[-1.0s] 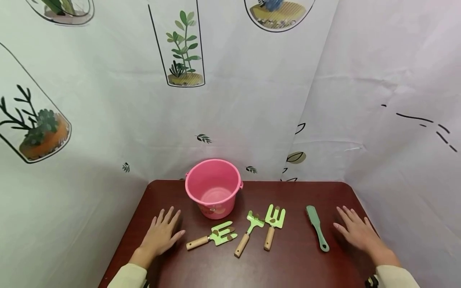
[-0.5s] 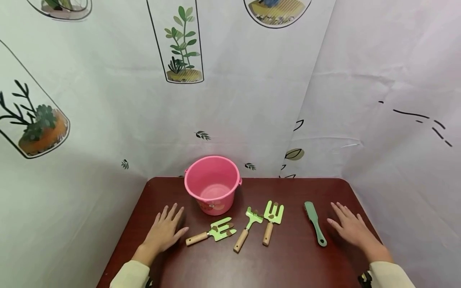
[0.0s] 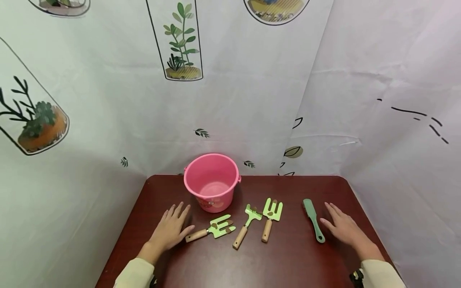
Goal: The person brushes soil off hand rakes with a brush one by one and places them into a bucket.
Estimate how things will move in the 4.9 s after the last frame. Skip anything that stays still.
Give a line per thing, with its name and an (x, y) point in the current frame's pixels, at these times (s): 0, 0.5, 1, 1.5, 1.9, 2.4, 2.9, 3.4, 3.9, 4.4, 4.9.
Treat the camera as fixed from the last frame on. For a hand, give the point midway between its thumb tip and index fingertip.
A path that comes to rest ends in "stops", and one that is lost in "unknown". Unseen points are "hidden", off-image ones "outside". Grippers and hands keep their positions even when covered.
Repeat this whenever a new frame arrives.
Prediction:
left hand: (186, 218) (194, 221) (202, 223) (206, 225) (207, 227) (208, 229) (208, 230) (206, 231) (202, 234) (201, 232) (203, 229)
right hand: (322, 215) (316, 216) (311, 215) (312, 218) (312, 217) stops

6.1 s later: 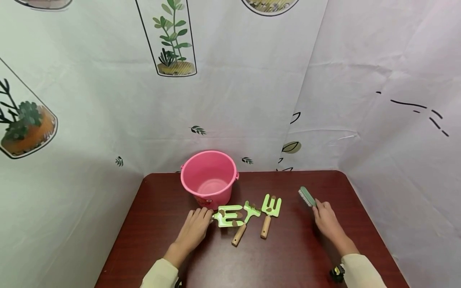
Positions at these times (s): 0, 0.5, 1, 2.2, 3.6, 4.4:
light green three-prong hand rake with wooden handle: (220, 217) (224, 212) (229, 206) (246, 194) (253, 188) (255, 188)
green cleaning brush: (312, 202) (308, 198) (304, 193) (281, 194) (269, 193) (277, 188)
left hand: (207, 218) (211, 213) (216, 208) (235, 198) (244, 194) (244, 195)
right hand: (315, 206) (311, 201) (305, 196) (280, 197) (268, 198) (279, 195)

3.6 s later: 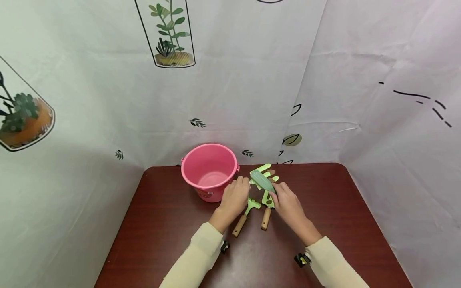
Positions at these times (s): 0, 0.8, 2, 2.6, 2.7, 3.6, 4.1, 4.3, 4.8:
green cleaning brush: (269, 186) (277, 180) (274, 188) (277, 185) (277, 184) (286, 181) (289, 178) (281, 181) (270, 187)
right hand: (268, 190) (279, 187) (275, 194) (279, 193) (280, 192) (289, 187) (290, 186) (283, 188) (270, 195)

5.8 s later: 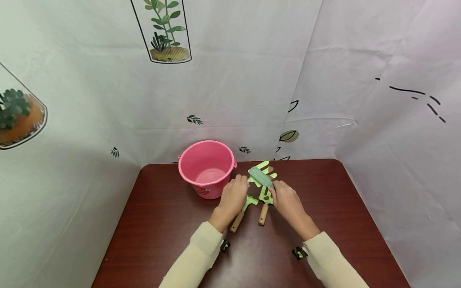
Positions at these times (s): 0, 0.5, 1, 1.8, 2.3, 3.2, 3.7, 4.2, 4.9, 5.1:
green cleaning brush: (267, 182) (270, 180) (276, 177) (280, 175) (286, 175) (265, 187) (272, 181) (274, 178) (282, 173) (287, 171)
right hand: (269, 189) (272, 187) (280, 185) (284, 182) (289, 181) (267, 193) (275, 187) (277, 185) (286, 180) (290, 179)

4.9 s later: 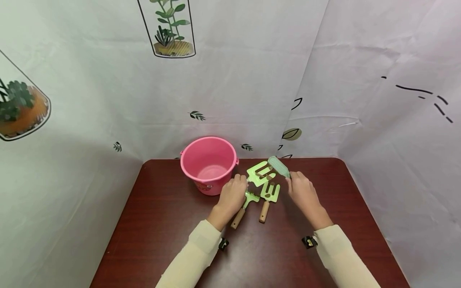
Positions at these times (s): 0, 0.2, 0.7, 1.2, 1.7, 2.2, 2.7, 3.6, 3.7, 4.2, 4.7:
green cleaning brush: (284, 171) (289, 169) (280, 174) (269, 182) (266, 183) (272, 177) (281, 173) (275, 176) (273, 177) (264, 182) (269, 179)
right hand: (288, 178) (292, 177) (283, 181) (271, 190) (269, 190) (276, 185) (284, 181) (277, 183) (275, 184) (266, 190) (273, 186)

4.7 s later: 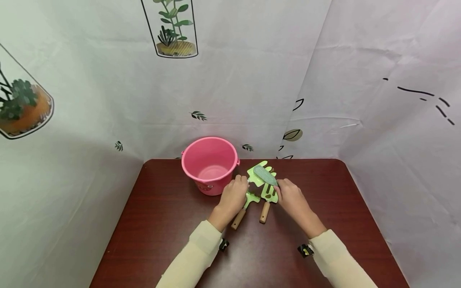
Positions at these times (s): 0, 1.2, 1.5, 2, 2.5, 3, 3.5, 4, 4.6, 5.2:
green cleaning brush: (270, 179) (284, 168) (279, 169) (268, 178) (275, 174) (284, 172) (282, 175) (269, 183) (271, 179) (278, 174)
right hand: (274, 187) (287, 175) (281, 176) (269, 184) (278, 181) (287, 179) (284, 182) (272, 191) (275, 187) (282, 181)

